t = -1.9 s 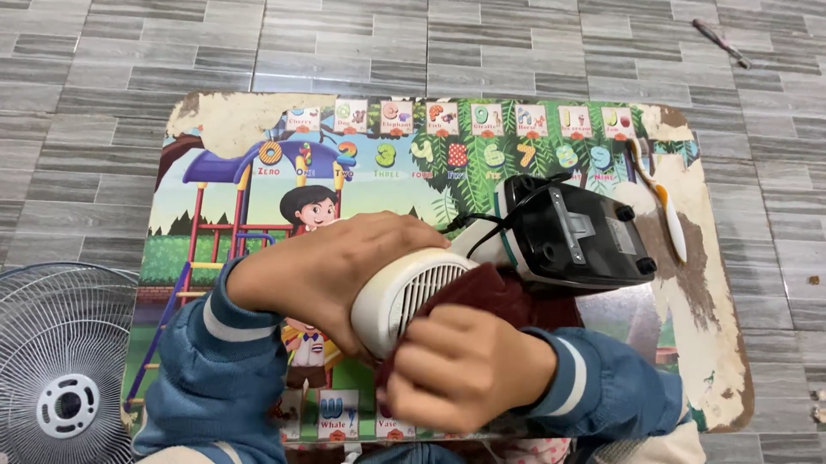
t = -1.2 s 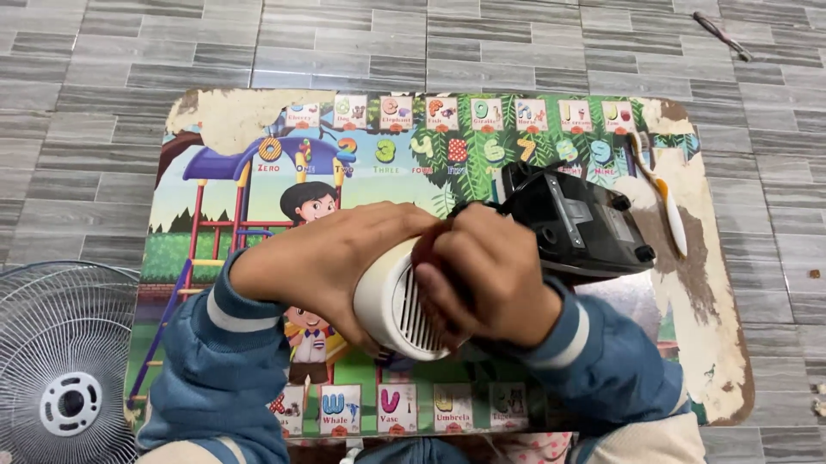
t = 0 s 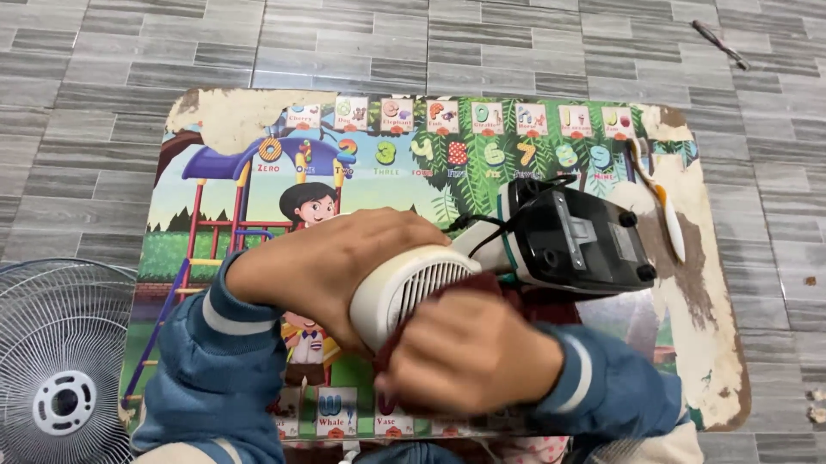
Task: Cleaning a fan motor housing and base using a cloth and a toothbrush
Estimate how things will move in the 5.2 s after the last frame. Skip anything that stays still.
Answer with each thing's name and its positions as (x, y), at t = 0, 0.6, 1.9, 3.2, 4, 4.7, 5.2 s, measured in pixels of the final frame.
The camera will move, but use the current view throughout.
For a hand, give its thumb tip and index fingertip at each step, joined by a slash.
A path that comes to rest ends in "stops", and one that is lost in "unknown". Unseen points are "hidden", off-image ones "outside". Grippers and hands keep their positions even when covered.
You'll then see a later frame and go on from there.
white and teal fan body (motor housing and base): (408, 286) (401, 287) (405, 289) (399, 301) (411, 304) (389, 293) (408, 301)
maroon cloth: (471, 291) (433, 285) (473, 288) (433, 296) (449, 276) (417, 297) (442, 251)
left hand: (368, 353)/(448, 250) (376, 358)/(447, 243) (367, 361)/(446, 256) (373, 360)/(442, 244) (371, 358)/(437, 233) (373, 361)/(441, 244) (375, 356)/(428, 243)
right hand: (376, 373)/(403, 360) (408, 303)/(433, 298) (378, 379)/(406, 364) (415, 278)/(434, 271) (427, 255)/(449, 256) (390, 321)/(417, 296) (419, 255)/(437, 241)

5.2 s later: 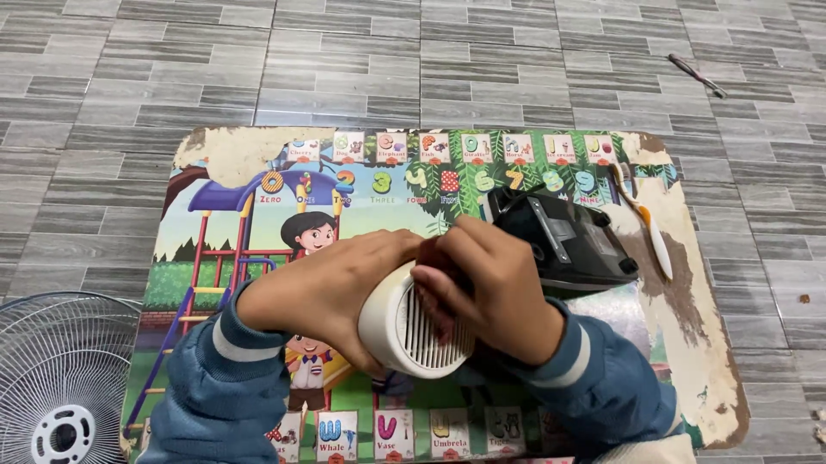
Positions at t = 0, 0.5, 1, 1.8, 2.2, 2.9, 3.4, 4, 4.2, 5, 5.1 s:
white and teal fan body (motor housing and base): (405, 317) (395, 315) (389, 306) (394, 310) (391, 316) (409, 300) (393, 320) (403, 321) (400, 307) (426, 305) (423, 308)
maroon cloth: (436, 268) (427, 294) (413, 315) (410, 334) (425, 301) (494, 312) (418, 304) (434, 282) (464, 305) (683, 348) (697, 302)
left hand: (375, 372)/(424, 261) (373, 376)/(436, 256) (372, 381)/(436, 263) (369, 386)/(440, 274) (380, 373)/(441, 262) (373, 369)/(439, 262) (366, 373)/(430, 251) (364, 378)/(428, 260) (366, 378)/(434, 272) (364, 369)/(434, 259) (367, 371)/(434, 262)
right hand: (415, 272)/(431, 258) (405, 292)/(429, 284) (391, 330)/(420, 326) (378, 341)/(410, 338) (401, 297)/(430, 301) (365, 393)/(392, 387) (399, 302)/(417, 295) (412, 278)/(424, 276) (374, 378)/(404, 373) outside (822, 326)/(820, 278)

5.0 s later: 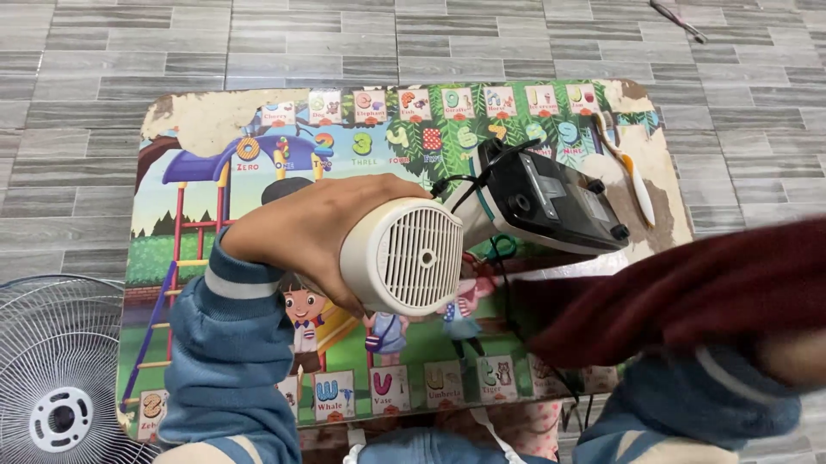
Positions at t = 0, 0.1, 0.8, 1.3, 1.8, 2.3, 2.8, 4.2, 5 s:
maroon cloth: (671, 294) (683, 245) (555, 310) (564, 299) (562, 300) (566, 299) (561, 302) (564, 305) (563, 313)
right hand: (822, 271)/(820, 249) (801, 255)/(798, 210) (550, 189)/(545, 182) (568, 165)/(571, 181) (576, 175)/(567, 190) (556, 186)/(564, 188) (557, 184)/(568, 179) (563, 167)/(577, 169) (554, 187)/(563, 182)

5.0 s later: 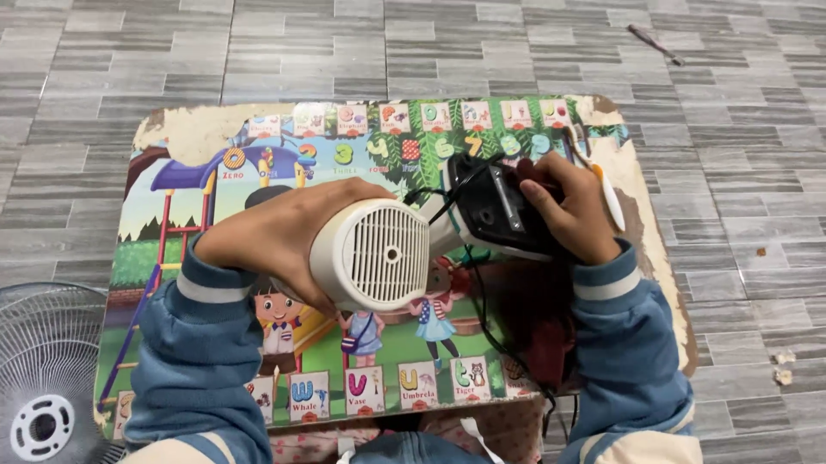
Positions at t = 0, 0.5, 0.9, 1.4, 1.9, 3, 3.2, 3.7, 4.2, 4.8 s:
white and teal fan body (motor housing and base): (387, 250) (387, 251) (386, 251) (384, 252) (384, 258) (386, 264) (395, 280) (410, 291) (398, 311) (401, 294)
maroon cloth: (537, 309) (534, 306) (546, 258) (538, 270) (536, 264) (563, 282) (550, 309) (548, 327) (630, 313) (569, 328)
left hand: (336, 320)/(391, 206) (336, 319)/(390, 206) (331, 318)/(388, 210) (337, 318)/(388, 208) (337, 321)/(392, 211) (344, 342)/(372, 213) (348, 360)/(375, 259) (383, 337)/(410, 312) (359, 372)/(333, 309) (376, 344)/(293, 290)
right hand: (527, 186)/(535, 181) (533, 179)/(528, 187) (555, 193)/(566, 179) (450, 240)/(433, 220) (441, 230)/(428, 210) (597, 250)/(633, 212) (569, 278)/(585, 214) (568, 332)/(572, 250) (660, 274)/(655, 203) (573, 252)/(554, 200)

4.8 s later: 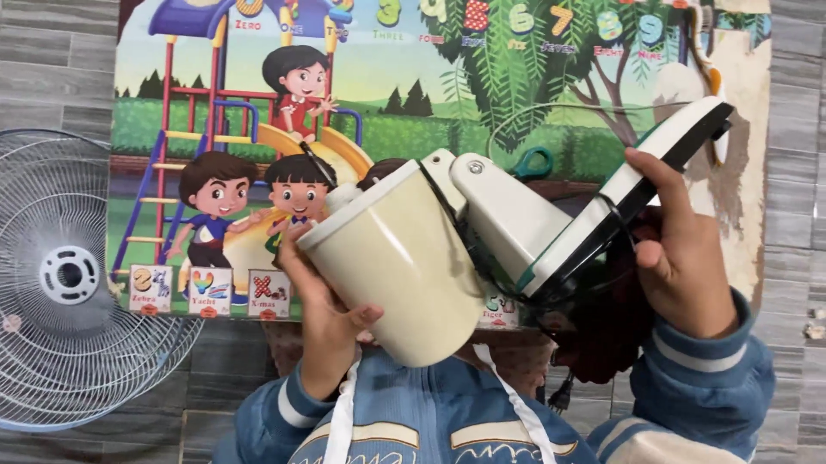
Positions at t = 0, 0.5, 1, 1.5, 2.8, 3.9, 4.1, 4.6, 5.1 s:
white and teal fan body (motor housing and base): (419, 251) (405, 146) (362, 182) (324, 221) (327, 203) (350, 192) (352, 191) (348, 205) (350, 202)
maroon cloth: (607, 322) (585, 284) (746, 307) (451, 152) (344, 135) (359, 157) (363, 154) (366, 169) (364, 171)
left hand: (385, 305)/(300, 222) (408, 228)/(299, 199) (326, 242)/(247, 148) (328, 221)/(252, 151) (372, 219)/(264, 232) (384, 235)/(298, 210) (389, 232)/(300, 213) (396, 230)/(301, 224) (399, 233)/(300, 224)
right hand: (646, 246)/(637, 156) (608, 191)/(639, 132) outside (277, 191)/(264, 102) (348, 197)/(347, 173) (349, 207)/(374, 196) (353, 203)/(376, 194) (356, 211)/(378, 204) (358, 209)/(379, 206)

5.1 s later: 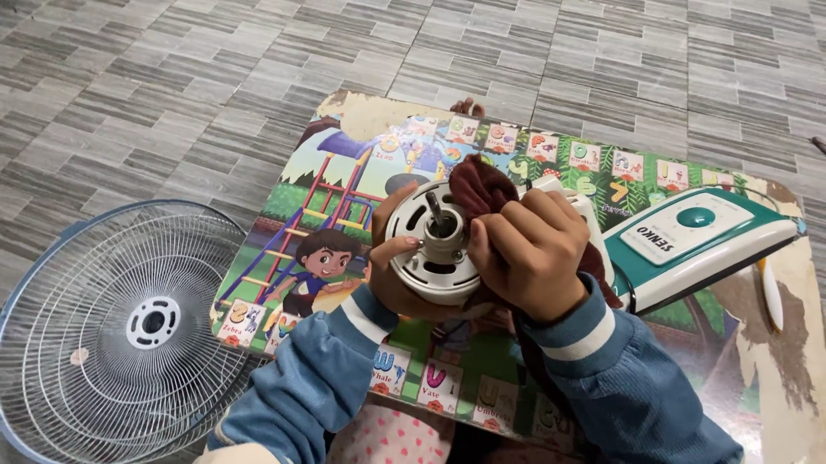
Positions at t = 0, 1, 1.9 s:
white and teal fan body (motor housing and base): (449, 242) (435, 239) (427, 248)
left hand: (479, 290)/(410, 242) (455, 254)/(412, 240) (382, 238)/(371, 204)

